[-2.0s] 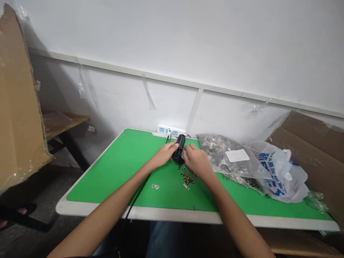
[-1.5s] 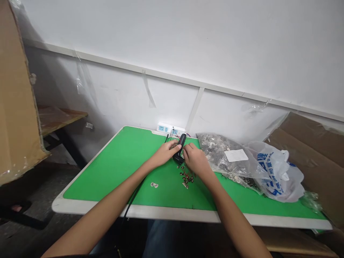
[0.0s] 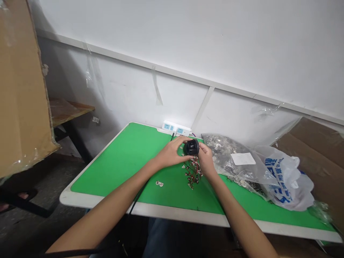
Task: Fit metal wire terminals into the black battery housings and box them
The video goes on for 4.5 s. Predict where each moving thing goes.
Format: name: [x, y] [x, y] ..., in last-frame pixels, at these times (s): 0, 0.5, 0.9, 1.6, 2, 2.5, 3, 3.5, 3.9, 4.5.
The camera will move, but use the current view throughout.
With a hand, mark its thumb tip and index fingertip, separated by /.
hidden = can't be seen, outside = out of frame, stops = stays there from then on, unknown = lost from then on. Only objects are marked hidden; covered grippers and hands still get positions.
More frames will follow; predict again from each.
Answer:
black battery housing: [191, 148] [190, 149] [190, 149] [189, 149] [192, 149] [191, 150] [191, 151] [191, 151] [194, 151] [195, 154]
left hand: [193, 158]/[194, 141] [192, 158]/[192, 143] [192, 158]/[194, 142] [190, 157]/[193, 141] [194, 159]/[195, 142] [190, 159]/[195, 142] [187, 160]/[193, 144] [189, 159]/[194, 144] [196, 163]/[198, 144] [197, 165]/[200, 146]
right hand: [194, 144]/[193, 150] [192, 145]/[192, 150] [193, 145]/[193, 151] [193, 146]/[194, 152] [193, 147]/[192, 151] [196, 147]/[197, 152] [195, 147]/[197, 153] [194, 146]/[196, 153] [194, 148]/[190, 149] [196, 152]/[191, 152]

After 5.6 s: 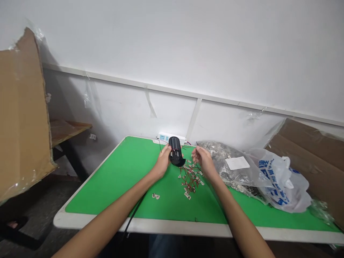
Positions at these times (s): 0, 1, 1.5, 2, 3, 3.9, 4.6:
black battery housing: [176, 151] [181, 161] [184, 162] [183, 161] [172, 147] [182, 153] [182, 160]
left hand: [173, 146]/[178, 143] [182, 158]/[185, 156] [187, 159]/[188, 151] [187, 158]/[187, 152] [175, 144]/[172, 142] [187, 163]/[183, 144] [183, 164]/[185, 152]
right hand: [195, 146]/[193, 154] [183, 175]/[184, 162] [187, 157]/[185, 148] [186, 155]/[182, 153] [190, 149]/[186, 148] [186, 151]/[185, 158] [186, 155]/[186, 162]

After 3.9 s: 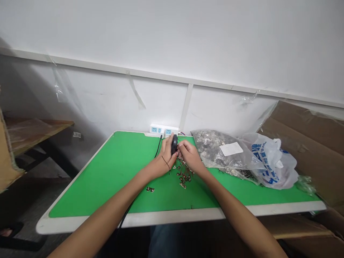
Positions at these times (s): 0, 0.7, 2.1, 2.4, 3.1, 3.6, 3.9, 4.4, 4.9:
black battery housing: [174, 145] [175, 152] [167, 148] [174, 145] [176, 150] [165, 143] [166, 145] [169, 147] [173, 158]
left hand: [180, 154]/[175, 135] [176, 155]/[177, 144] [169, 143]/[174, 141] [176, 151]/[176, 138] [177, 163]/[176, 142] [165, 142]/[165, 132] [168, 142]/[168, 136] [171, 145]/[171, 140] [175, 154]/[176, 155]
right hand: [178, 142]/[178, 149] [178, 147]/[179, 154] [196, 132]/[194, 151] [188, 137]/[183, 143] [177, 152]/[173, 155] [186, 149]/[173, 148] [186, 152]/[172, 149] [183, 148]/[181, 153] [176, 170]/[176, 162]

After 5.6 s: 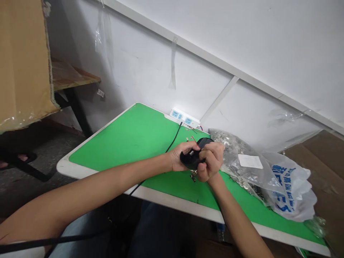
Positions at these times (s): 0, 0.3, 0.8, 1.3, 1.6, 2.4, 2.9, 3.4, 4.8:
black battery housing: [195, 155] [195, 156] [196, 155] [194, 154] [198, 148] [198, 151] [212, 154] [211, 157] [218, 140]
left hand: [200, 149]/[198, 151] [202, 151]/[198, 152] [202, 150]/[198, 152] [200, 148]/[196, 149] [198, 140]/[204, 142] [207, 149]/[207, 141] [211, 162]/[220, 150] [207, 160]/[223, 149] [197, 126]/[213, 146]
right hand: [202, 165]/[200, 161] [205, 165]/[199, 163] [204, 166]/[198, 161] [205, 161]/[199, 159] [213, 145]/[207, 140] [213, 133]/[199, 130] [234, 135]/[203, 133] [223, 133]/[209, 145] [234, 136]/[224, 135]

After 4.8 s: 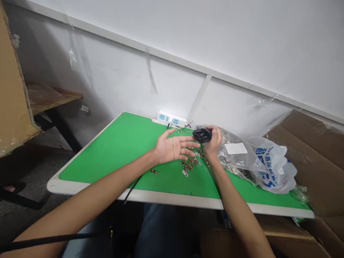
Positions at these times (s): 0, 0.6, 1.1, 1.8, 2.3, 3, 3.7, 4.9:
black battery housing: [202, 135] [180, 118] [176, 121] [179, 123] [180, 125] [185, 123] [184, 128] [178, 128]
small metal terminal: hidden hidden [184, 161] [188, 143] [189, 135] [187, 139] [184, 142] [180, 140]
left hand: [179, 126]/[196, 142] [178, 121]/[179, 128] [176, 123]/[178, 128] [184, 136]/[181, 126] [184, 138]/[182, 127] [186, 140]/[186, 125] [187, 143]/[187, 135] [180, 134]/[181, 138]
right hand: [214, 129]/[207, 129] [189, 140]/[189, 140] [184, 167]/[185, 162] [188, 145]/[189, 145] [188, 137]/[190, 134] [185, 139]/[190, 131] [182, 141]/[185, 135] [180, 143]/[179, 143]

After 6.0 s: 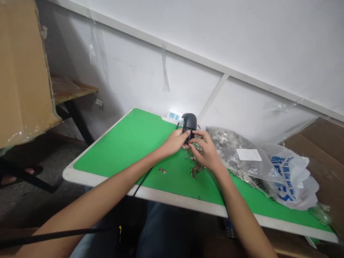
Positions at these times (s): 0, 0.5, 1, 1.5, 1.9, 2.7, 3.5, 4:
black battery housing: [189, 127] [191, 122] [192, 125] [191, 126] [191, 126] [186, 129] [188, 133] [182, 122]
left hand: [191, 131]/[192, 135] [194, 132]/[198, 129] [195, 137]/[198, 132] [195, 136]/[198, 131] [196, 136]/[198, 130] [192, 133]/[192, 130] [193, 141]/[190, 136] [191, 132]/[187, 126]
right hand: [191, 145]/[188, 143] [193, 140]/[195, 140] [192, 141]/[195, 136] [191, 142]/[192, 141] [192, 142]/[193, 140] [195, 138]/[197, 147] [195, 140]/[197, 139] [206, 141]/[205, 143]

